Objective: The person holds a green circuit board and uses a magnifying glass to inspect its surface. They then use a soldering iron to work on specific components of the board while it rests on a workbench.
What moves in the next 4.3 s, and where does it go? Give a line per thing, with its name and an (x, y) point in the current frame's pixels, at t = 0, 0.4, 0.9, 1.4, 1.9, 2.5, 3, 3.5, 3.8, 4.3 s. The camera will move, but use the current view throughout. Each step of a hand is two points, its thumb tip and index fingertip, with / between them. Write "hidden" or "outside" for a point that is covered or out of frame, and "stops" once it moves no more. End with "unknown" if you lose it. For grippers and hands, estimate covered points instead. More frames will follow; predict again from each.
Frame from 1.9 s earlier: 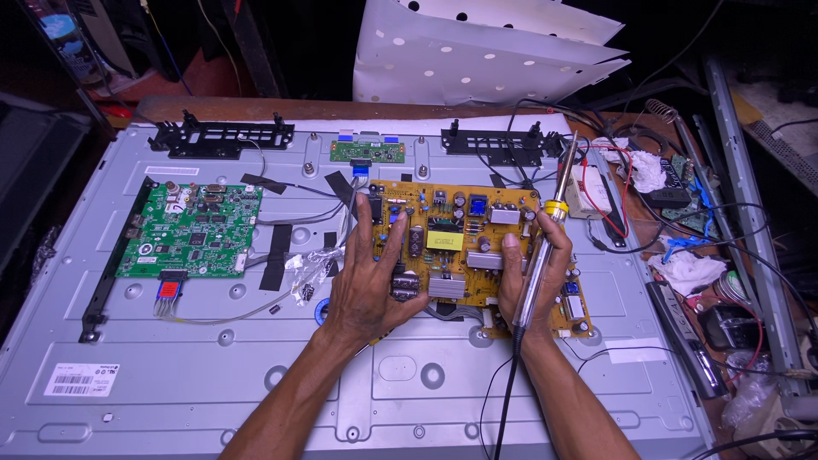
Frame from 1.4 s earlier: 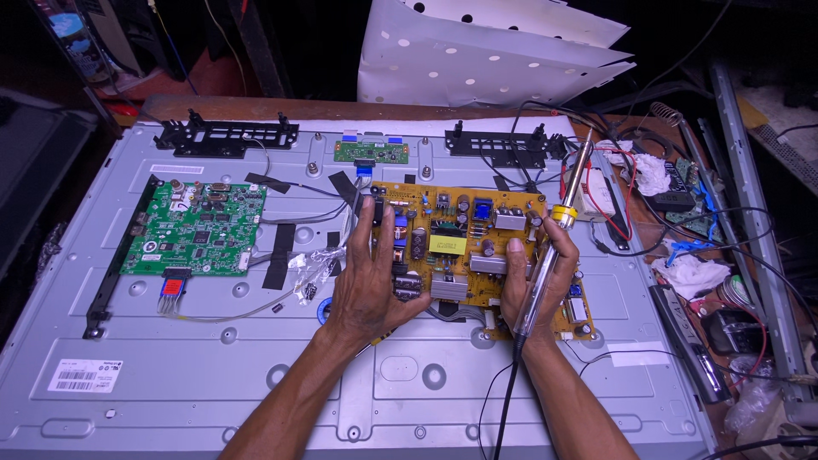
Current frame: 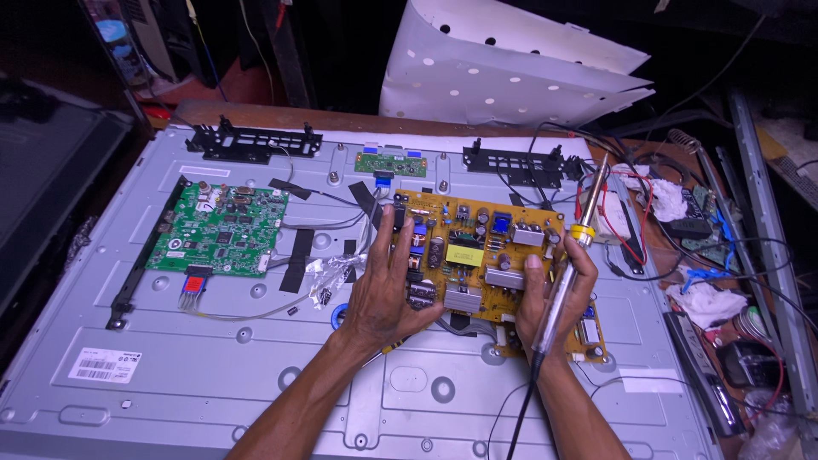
soldering iron with yellow collar: (576, 245) (579, 243) (575, 244) (574, 242) (572, 242) (577, 241) (588, 246) (574, 245) (566, 241) (559, 240)
left hand: (440, 303)/(414, 227) (450, 308)/(412, 224) (454, 311)/(416, 227) (457, 310)/(416, 223) (461, 315)/(418, 218) (459, 316)/(411, 217) (436, 301)/(441, 254) (420, 263)/(472, 281) (417, 259)/(460, 277) (396, 248)/(444, 256)
right hand: (536, 266)/(569, 248) (541, 263)/(579, 243) (535, 263)/(571, 242) (532, 265)/(569, 240) (528, 268)/(562, 243) (539, 267)/(565, 237) (558, 290)/(580, 248) (537, 282)/(562, 247) (542, 271)/(558, 242) (533, 270)/(552, 240)

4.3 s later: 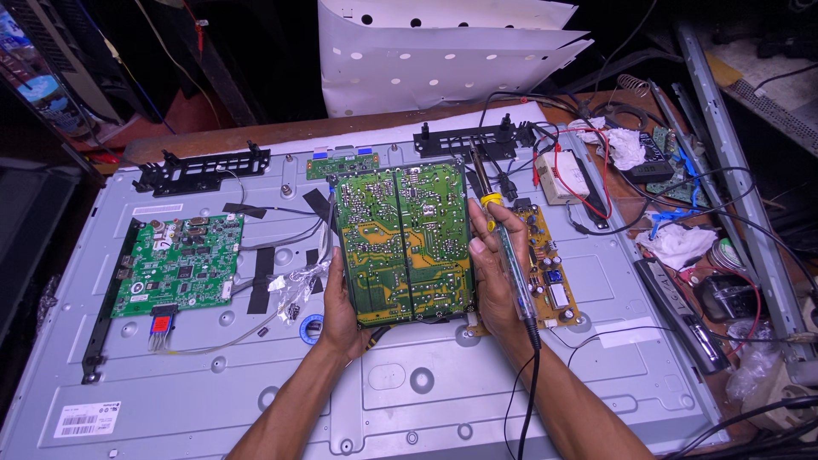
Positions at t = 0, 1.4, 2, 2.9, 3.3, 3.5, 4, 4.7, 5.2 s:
green and yellow power supply circuit board: (404, 244) (402, 244) (401, 245) (402, 247) (401, 246) (402, 246) (405, 248) (402, 253) (437, 276)
soldering iron with yellow collar: (496, 213) (491, 215) (491, 215) (491, 216) (490, 216) (490, 216) (494, 219) (495, 221) (503, 233)
left hand: (337, 252)/(390, 251) (328, 242)/(379, 252) (333, 240)/(384, 256) (334, 241)/(383, 254) (334, 241)/(383, 254) (335, 242)/(384, 252) (354, 264)/(380, 277) (364, 267)/(377, 282) (434, 345)/(397, 288)
right hand: (474, 248)/(492, 214) (467, 247)/(486, 216) (469, 245)/(484, 215) (470, 246)/(485, 216) (468, 245)/(483, 215) (467, 245)/(484, 215) (472, 247)/(489, 218) (472, 254)/(490, 225) (537, 245)/(502, 215)

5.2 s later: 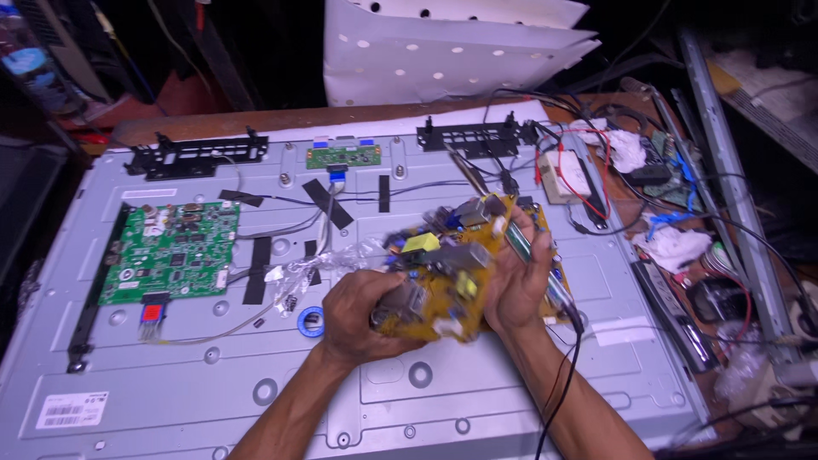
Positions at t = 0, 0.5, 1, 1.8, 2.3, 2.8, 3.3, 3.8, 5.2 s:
green and yellow power supply circuit board: (441, 268) (446, 275) (450, 276) (449, 262) (452, 261) (432, 271) (416, 274) (427, 301) (525, 390)
soldering iron with yellow collar: (509, 227) (502, 201) (507, 203) (502, 197) (506, 196) (497, 204) (516, 229) (528, 229) (611, 315)
left hand: (436, 338)/(400, 280) (433, 351)/(432, 313) (436, 353)/(408, 339) (430, 333)/(393, 348) (444, 330)/(473, 329) (457, 336)/(473, 331) (388, 327)/(386, 277) (370, 298)/(387, 281) (470, 365)/(492, 345)
right hand: (544, 240)/(507, 209) (545, 253)/(518, 205) (550, 256)/(524, 206) (542, 242)/(519, 202) (542, 241)/(519, 202) (522, 265)/(511, 218) (519, 290)/(514, 249) (519, 280)/(516, 242) (626, 342)/(621, 315)

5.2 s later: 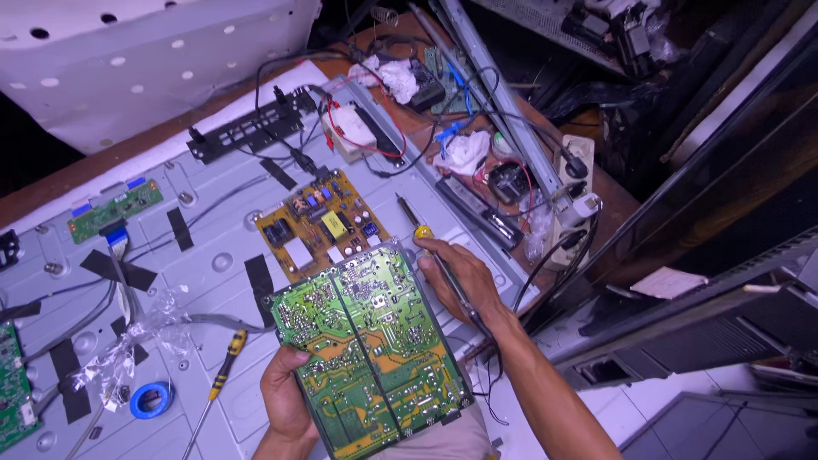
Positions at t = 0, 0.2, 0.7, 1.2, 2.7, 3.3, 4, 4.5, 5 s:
green and yellow power supply circuit board: (369, 349) (360, 345) (364, 345) (387, 335) (412, 301) (407, 304) (268, 330) (236, 333) (206, 312)
soldering iron with yellow collar: (428, 243) (424, 242) (417, 247) (385, 249) stops
clear magnifying glass: (509, 181) (509, 181) (509, 181) (509, 181) (513, 180) (510, 178) (394, 185) outside (199, 458)
left hand: (309, 358)/(329, 327) (301, 354)/(318, 322) (303, 354)/(319, 322) (327, 341)/(346, 308) (359, 294)/(375, 293) (353, 300)/(369, 296) (213, 350)/(233, 310) (171, 357)/(209, 325) (132, 340)/(143, 326)
right hand: (424, 269)/(418, 246) (417, 281)/(410, 250) (438, 286)/(413, 285) (472, 244)/(468, 217) (494, 195)/(497, 202) (494, 187)/(512, 186) (412, 213)/(414, 200) outside outside

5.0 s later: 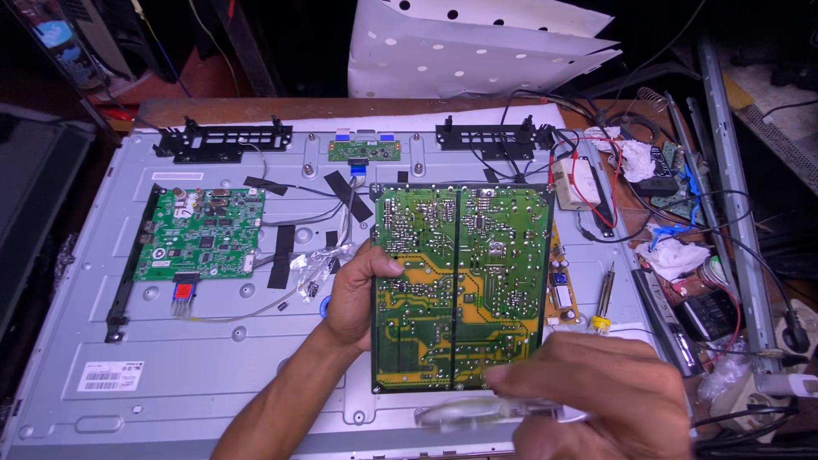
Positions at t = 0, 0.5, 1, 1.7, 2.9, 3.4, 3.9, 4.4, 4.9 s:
green and yellow power supply circuit board: (460, 286) (458, 288) (479, 322) (472, 318) (459, 292) (450, 277) (451, 280) stops
clear magnifying glass: (476, 413) (486, 343) (492, 361) (472, 353) (474, 322) (461, 246) (460, 269) (472, 270) (473, 278)
left hand: (400, 275)/(410, 268) (406, 283)/(423, 272) (423, 307)/(446, 285) (415, 301)/(404, 302) (409, 272)/(430, 268) (401, 257)/(439, 257) (403, 260)/(419, 269) (404, 264)/(428, 258) (403, 268)/(424, 257)
right hand: (517, 436)/(491, 388) (537, 418)/(511, 351) (535, 394)/(518, 371) (497, 382)/(502, 364) (503, 328)/(477, 299) (466, 293)/(469, 254) (474, 317)/(469, 266) (487, 301)/(490, 268) (488, 311)/(484, 280)

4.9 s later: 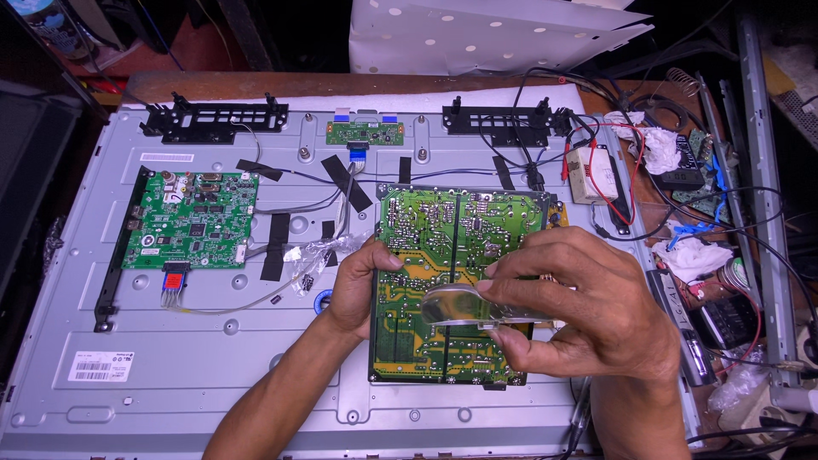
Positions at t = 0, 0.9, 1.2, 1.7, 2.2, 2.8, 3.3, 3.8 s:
green and yellow power supply circuit board: (456, 284) (459, 285) (458, 285) (459, 288) (452, 280) (453, 278) (436, 254) (417, 235)
clear magnifying glass: (473, 307) (469, 325) (478, 333) (477, 322) (488, 316) (494, 314) (472, 383) (471, 374)
left hand: (401, 268)/(424, 256) (401, 272)/(423, 247) (400, 272)/(423, 251) (401, 272)/(418, 251) (397, 268)/(418, 251) (397, 269)/(406, 253) (386, 252)/(388, 230) (371, 228)/(387, 223)
right hand: (490, 336)/(487, 300) (493, 356)/(493, 312) (498, 361)/(504, 317) (495, 353)/(504, 307) (511, 347)/(520, 304) (510, 344)/(524, 303) (494, 408)/(471, 375) (494, 402)/(468, 369)

